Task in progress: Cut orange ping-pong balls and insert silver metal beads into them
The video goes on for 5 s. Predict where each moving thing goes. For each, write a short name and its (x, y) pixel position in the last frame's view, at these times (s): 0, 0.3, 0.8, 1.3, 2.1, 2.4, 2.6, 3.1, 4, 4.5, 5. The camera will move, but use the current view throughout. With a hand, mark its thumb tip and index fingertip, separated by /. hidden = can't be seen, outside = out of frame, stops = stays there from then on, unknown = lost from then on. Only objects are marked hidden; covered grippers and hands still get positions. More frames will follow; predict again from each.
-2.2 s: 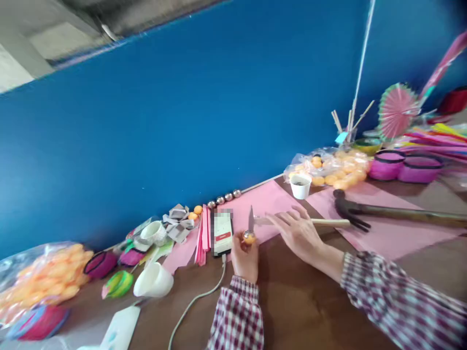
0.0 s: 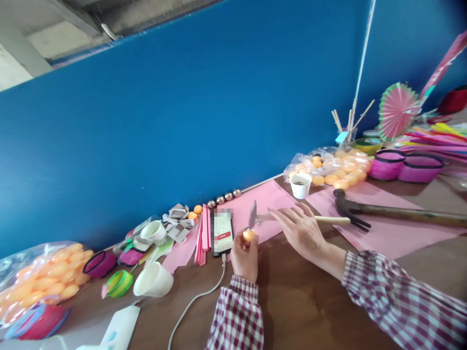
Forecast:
small hammer with light wooden handle: (293, 218) (293, 219) (291, 219) (313, 216) stops
right hand: (284, 220)/(269, 211) (284, 220)/(269, 210) (282, 222)/(266, 212) (296, 210)/(288, 208) (260, 220)/(259, 221) (253, 220)/(251, 221) (251, 222)/(252, 223) (258, 219)/(255, 220) (266, 227)/(260, 225) (263, 229)/(258, 228) (265, 229)/(262, 229)

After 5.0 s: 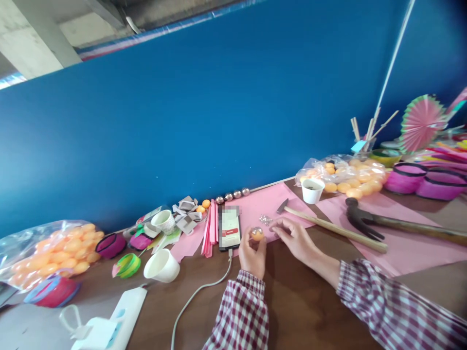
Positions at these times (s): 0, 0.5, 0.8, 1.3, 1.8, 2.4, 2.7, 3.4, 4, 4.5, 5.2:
left hand: (266, 237)/(256, 226) (271, 238)/(261, 225) (271, 238)/(263, 227) stops
right hand: (276, 228)/(272, 229) (272, 234)/(272, 235) (271, 237)/(272, 239) (271, 239)/(272, 243) (271, 238)/(272, 243) (271, 238)/(272, 243) (270, 237)/(272, 244) (270, 240)/(272, 246) (270, 241)/(270, 242) (269, 242)/(264, 233) (268, 239)/(264, 232)

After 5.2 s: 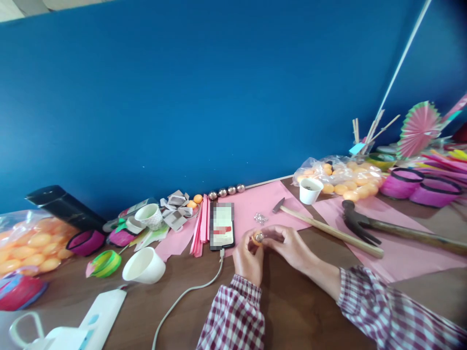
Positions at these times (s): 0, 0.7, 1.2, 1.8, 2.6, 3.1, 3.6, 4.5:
left hand: (265, 244)/(259, 230) (262, 236)/(258, 227) (261, 235)/(258, 226) (263, 235)/(260, 227) (267, 237)/(268, 231) (268, 238)/(261, 224) (261, 235)/(261, 226) (265, 236)/(265, 226)

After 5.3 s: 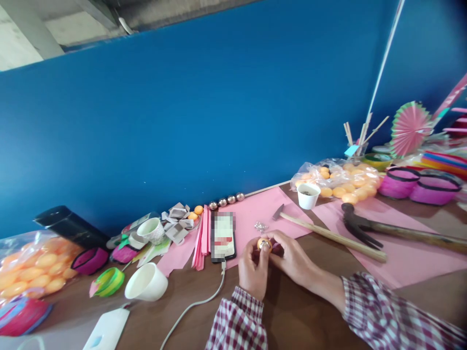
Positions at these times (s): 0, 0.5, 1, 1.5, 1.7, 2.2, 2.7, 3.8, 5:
left hand: (266, 246)/(265, 238) (265, 246)/(264, 238) (258, 243)/(256, 238) (260, 244)/(258, 238) (260, 244)/(259, 238) (262, 244)/(259, 238) (262, 244)/(256, 236) (265, 249)/(254, 234) (268, 249)/(259, 239)
right hand: (267, 252)/(263, 241) (268, 253)/(260, 239) (282, 231)/(267, 222) (280, 232)/(270, 230) (278, 232)/(267, 228) (277, 233)/(276, 237) (278, 233)/(273, 233) stops

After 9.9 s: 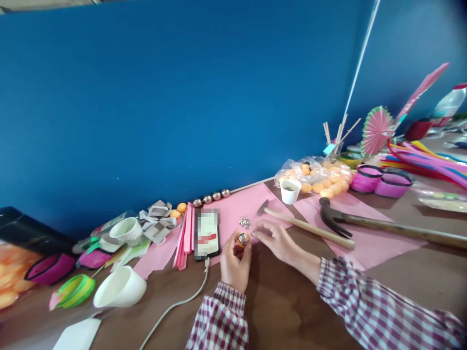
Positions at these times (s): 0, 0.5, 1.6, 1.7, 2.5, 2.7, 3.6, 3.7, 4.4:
right hand: (255, 233)/(253, 234) (253, 235)/(253, 237) (250, 238)/(253, 244) stops

